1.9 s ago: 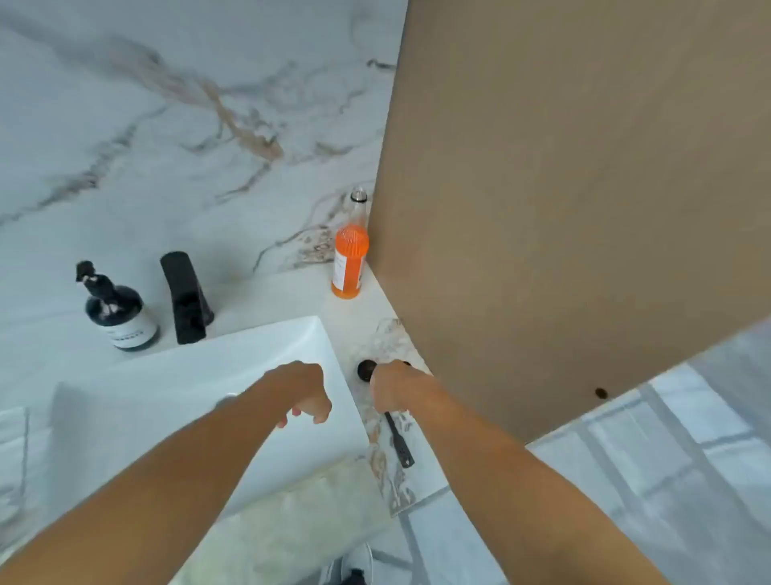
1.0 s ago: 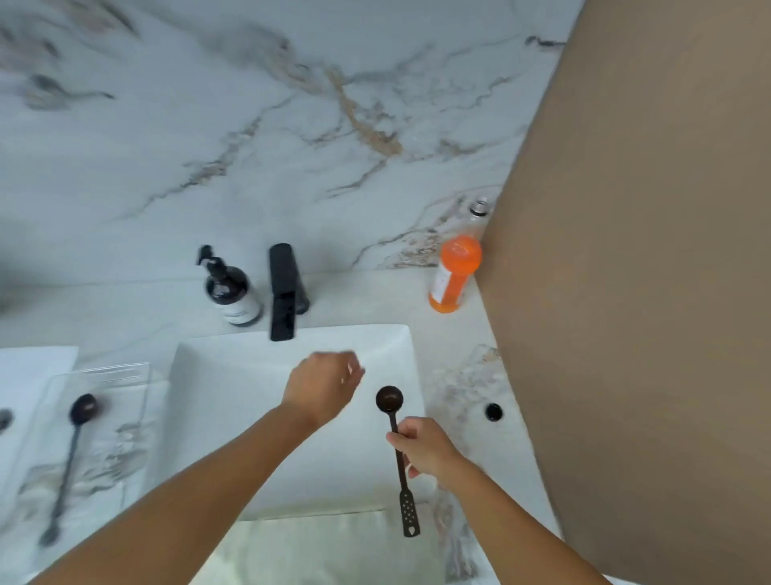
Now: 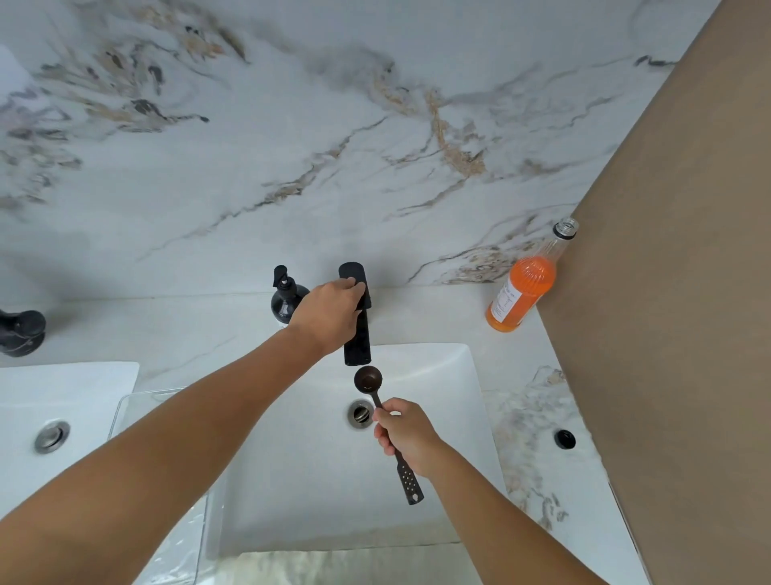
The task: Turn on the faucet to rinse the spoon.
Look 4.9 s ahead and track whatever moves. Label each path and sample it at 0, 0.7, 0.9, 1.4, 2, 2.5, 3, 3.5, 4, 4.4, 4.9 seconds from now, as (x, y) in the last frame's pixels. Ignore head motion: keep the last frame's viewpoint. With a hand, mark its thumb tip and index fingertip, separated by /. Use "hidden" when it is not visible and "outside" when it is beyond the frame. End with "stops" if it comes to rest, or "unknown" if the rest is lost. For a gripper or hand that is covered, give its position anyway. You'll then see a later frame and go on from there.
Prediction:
dark brown spoon with perforated handle: (389, 435) (389, 433) (387, 432) (385, 434) (400, 427) (416, 377) (413, 358) (399, 417) (397, 428) (380, 430) (378, 434)
left hand: (351, 308)/(352, 298) (348, 301)/(351, 299) (347, 298)/(352, 297) (342, 386)/(338, 387) (371, 380)/(371, 392) (367, 370)/(371, 388) (364, 379)/(367, 390) (359, 382)/(369, 377) (369, 381)/(373, 375) (352, 376)/(366, 369) (359, 389)/(363, 377)
right hand: (380, 416)/(375, 423) (378, 411)/(373, 419) (377, 410)/(373, 419) (374, 413)/(370, 421) (383, 412)/(379, 422) (401, 375)/(400, 392) (391, 359)/(404, 364) (373, 404)/(375, 420) (397, 426)/(388, 441) (377, 423)/(368, 437) (395, 313)/(397, 270)

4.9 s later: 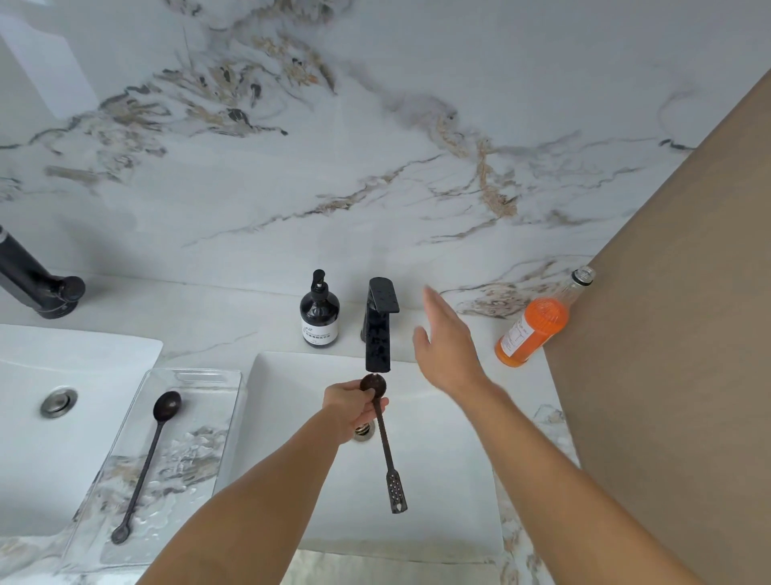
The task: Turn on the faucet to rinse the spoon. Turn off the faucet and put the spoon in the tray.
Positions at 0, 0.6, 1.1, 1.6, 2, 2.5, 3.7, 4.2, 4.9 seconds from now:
dark brown spoon with perforated handle: (384, 444) (371, 452) (389, 439) (426, 337) (449, 331) (468, 328) (327, 439) (155, 467) (181, 459)
left hand: (372, 397)/(376, 387) (366, 398)/(371, 390) (400, 408)/(397, 410) (426, 352)/(436, 374) (444, 356)/(456, 371) (451, 378)/(463, 382) (300, 493)/(303, 478) (135, 510)/(144, 509) (156, 488)/(150, 505)
right hand: (423, 327)/(429, 289) (409, 364)/(402, 336) (402, 374)/(402, 368) (449, 283)/(443, 261) (446, 316)/(449, 307) (462, 327)/(463, 322) (318, 439)/(311, 444) (149, 468)/(165, 462) (190, 457)/(190, 454)

